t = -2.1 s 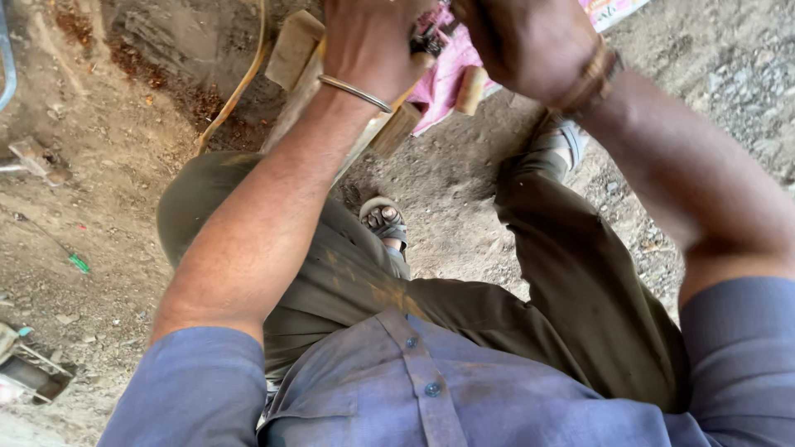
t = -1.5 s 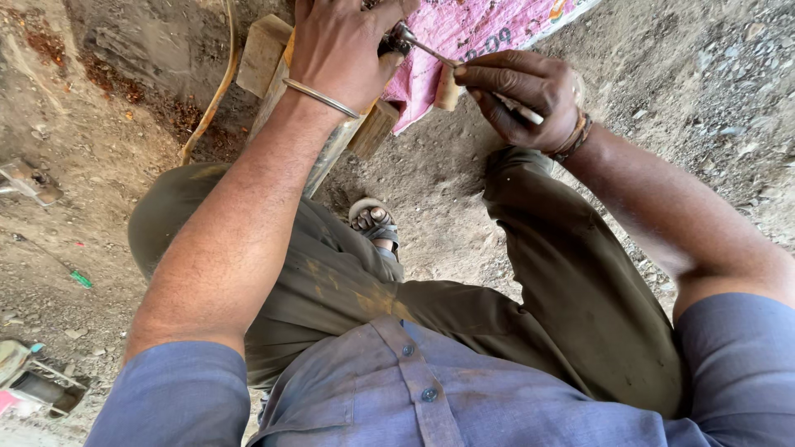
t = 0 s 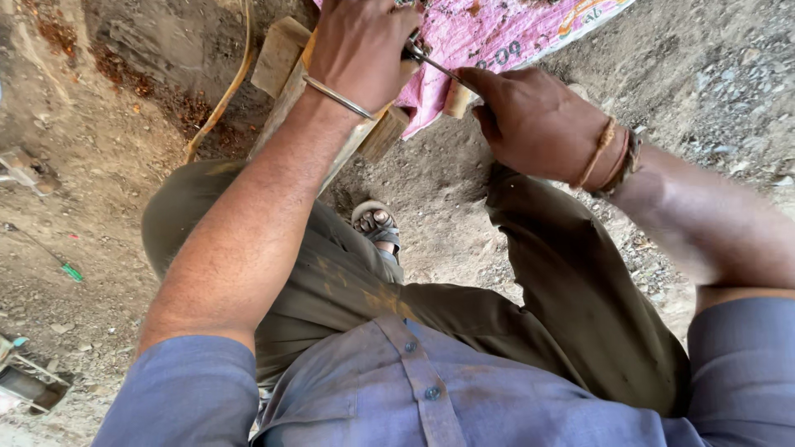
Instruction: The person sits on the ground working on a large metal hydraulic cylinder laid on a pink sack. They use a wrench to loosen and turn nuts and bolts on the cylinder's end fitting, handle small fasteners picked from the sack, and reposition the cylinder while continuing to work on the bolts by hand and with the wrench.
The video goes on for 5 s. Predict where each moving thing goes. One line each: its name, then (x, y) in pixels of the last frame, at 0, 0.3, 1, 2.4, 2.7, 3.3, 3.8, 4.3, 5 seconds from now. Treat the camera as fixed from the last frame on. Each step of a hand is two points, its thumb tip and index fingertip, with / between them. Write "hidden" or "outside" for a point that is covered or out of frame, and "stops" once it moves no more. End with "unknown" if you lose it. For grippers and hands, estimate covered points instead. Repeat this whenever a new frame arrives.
steel combination wrench: (457, 78) (455, 74) (449, 62) (456, 54) (495, 55) (450, 83) (444, 87) (460, 115) hidden
left hand: (409, 61)/(408, 30) (429, 34)/outside (422, 56)/(421, 44) (404, 68)/outside (403, 70)/(403, 13) (379, 46)/(419, 33) (399, 48)/(410, 43) (406, 52)/(410, 40) (409, 67)/(406, 19)
right hand: (480, 105)/(457, 72) outside (448, 69)/(461, 71) (459, 63)/(466, 52) (479, 54)/(491, 60) (451, 101)/(442, 92) (436, 114)/(431, 102) (475, 189)/(461, 140) (537, 1)/outside

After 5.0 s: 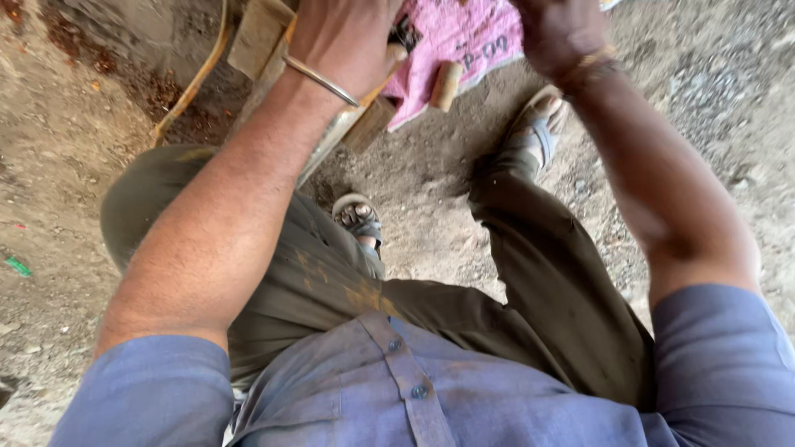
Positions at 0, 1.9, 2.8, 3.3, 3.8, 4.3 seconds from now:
steel combination wrench: hidden outside (499, 38) (470, 61) (513, 11) (497, 66)
left hand: (396, 53)/(396, 2) (368, 28)/outside (414, 22)/(412, 12) (398, 26)/(408, 3) (391, 45)/(390, 6) (395, 32)/(411, 9)
right hand: outside (570, 22)/(573, 22) outside (485, 82)/(491, 75) (512, 12)/(507, 14) (512, 70)/(510, 64)

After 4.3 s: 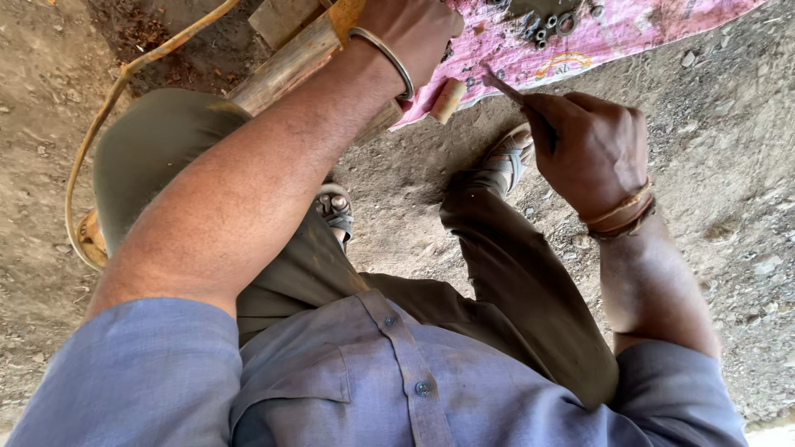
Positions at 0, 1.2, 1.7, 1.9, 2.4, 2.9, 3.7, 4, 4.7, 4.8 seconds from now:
steel combination wrench: (519, 101) (468, 57) (459, 62) (476, 81) (477, 92) (468, 75) hidden hidden hidden hidden
left hand: (420, 44)/(439, 28) (456, 34)/(447, 35) (454, 33)/(445, 36) (456, 27)/(447, 32) (439, 18)/(438, 18) (424, 41)/(432, 29) (423, 43)/(421, 38) (432, 37)/(432, 31) (439, 49)/(441, 42) (437, 46)/(439, 40)
right hand: (532, 107)/(530, 101) (473, 55)/(482, 49) (475, 64)/(482, 69) (494, 106)/(499, 95) (471, 124)/(488, 141) (463, 76)/(466, 80) unknown

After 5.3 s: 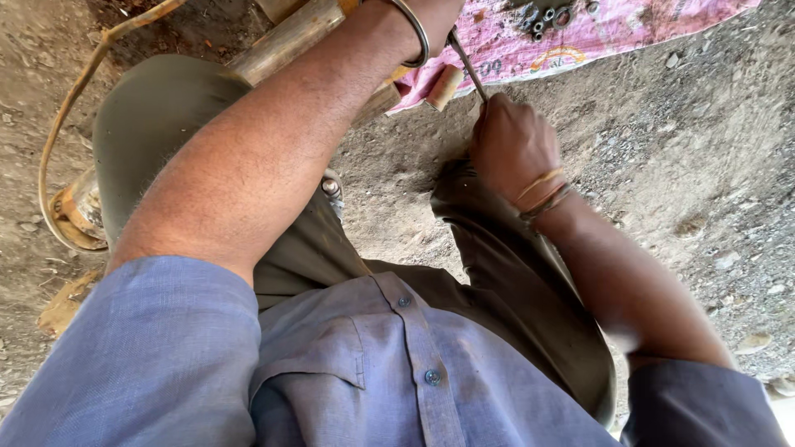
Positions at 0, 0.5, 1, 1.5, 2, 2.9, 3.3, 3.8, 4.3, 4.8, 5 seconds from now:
steel combination wrench: (473, 77) (476, 53) (517, 23) (510, 76) (487, 46) (478, 75) (489, 67) (477, 72) (465, 50) outside (521, 60)
left hand: (431, 31)/(432, 21) (427, 51)/(418, 41) (421, 39)/(426, 14) (421, 32)/(430, 5) (444, 24)/(445, 14) (443, 17)/(444, 9) (457, 24)/(456, 9) (425, 28)/(423, 24) (422, 33)/(421, 20) (417, 20)/(428, 5) (423, 19)/(424, 16)
right hand: (486, 118)/(493, 127) (492, 47)/(488, 56) (523, 25)/(516, 31) (533, 101)/(523, 73) (524, 69)/(507, 56) (486, 103)/(497, 102) (503, 116)/(518, 116) (487, 96)/(493, 92) (465, 50)/(467, 38) outside (542, 78)/(529, 59)

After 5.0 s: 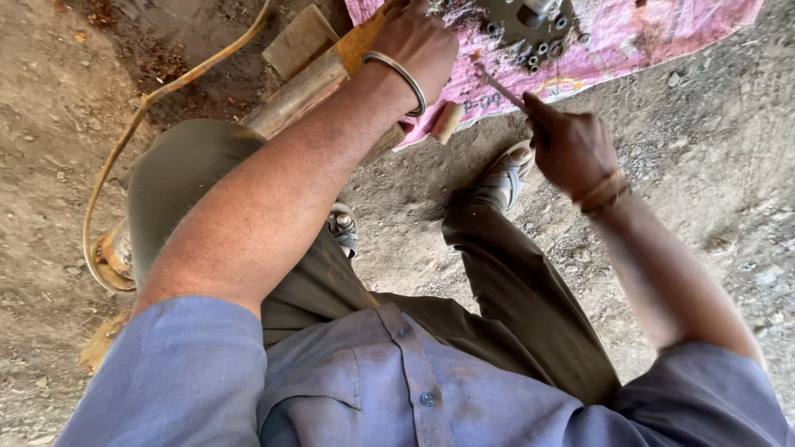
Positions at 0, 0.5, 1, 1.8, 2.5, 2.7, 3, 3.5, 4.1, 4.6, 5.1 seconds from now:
steel combination wrench: (511, 97) (474, 88) (478, 91) (464, 96) (471, 105) (469, 104) (464, 103) (463, 108) (474, 77) (477, 86) (479, 86)
left hand: (415, 67)/(416, 64) (422, 69)/(428, 60) (438, 65)/(436, 53) (446, 62)/(446, 54) (442, 62)/(444, 53) (433, 63)/(437, 53) (430, 63)/(434, 47) (447, 45)/(454, 38) (417, 80)/(420, 69) (417, 74)/(423, 61) (418, 72)/(435, 47)
right hand: (531, 112)/(518, 95) (511, 113)/(504, 107) (517, 118)/(505, 113) (482, 119)/(496, 123) (473, 119)/(480, 112) (482, 135)/(489, 130) (462, 114)/(468, 109) (484, 138)/(493, 131) (494, 72)/(485, 66) (492, 85)/(499, 95) (602, 30)/(597, 17)

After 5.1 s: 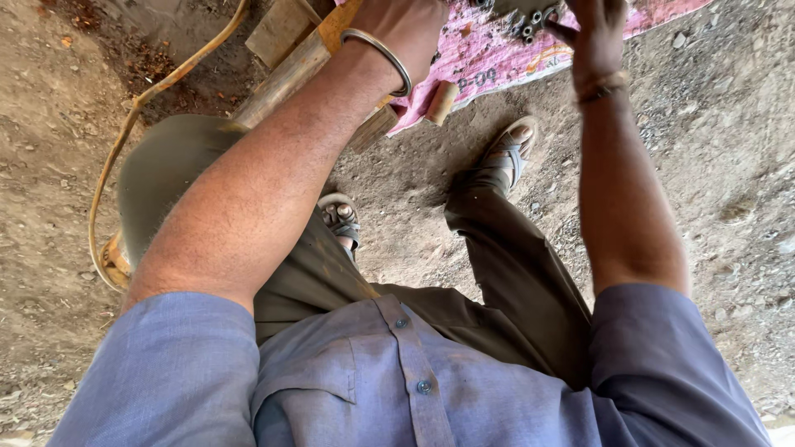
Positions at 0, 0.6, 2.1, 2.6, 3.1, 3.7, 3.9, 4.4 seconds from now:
steel combination wrench: (471, 62) (473, 61) (467, 76) (461, 79) (466, 69) (466, 68) (465, 55) (461, 78)
left hand: (406, 52)/(421, 23) (409, 49)/(437, 7) (419, 38)/(415, 42) (403, 45)/(406, 52) (403, 45)/(429, 26) (408, 41)/(452, 1) (419, 41)/(432, 36) (411, 44)/(415, 47)
right hand: outside (488, 78)/(486, 81) (492, 103)/(503, 115) (473, 87)/(483, 97) (465, 61)/(470, 43) (488, 86)/(473, 69) (480, 59)/(486, 77) (484, 102)/(466, 72)

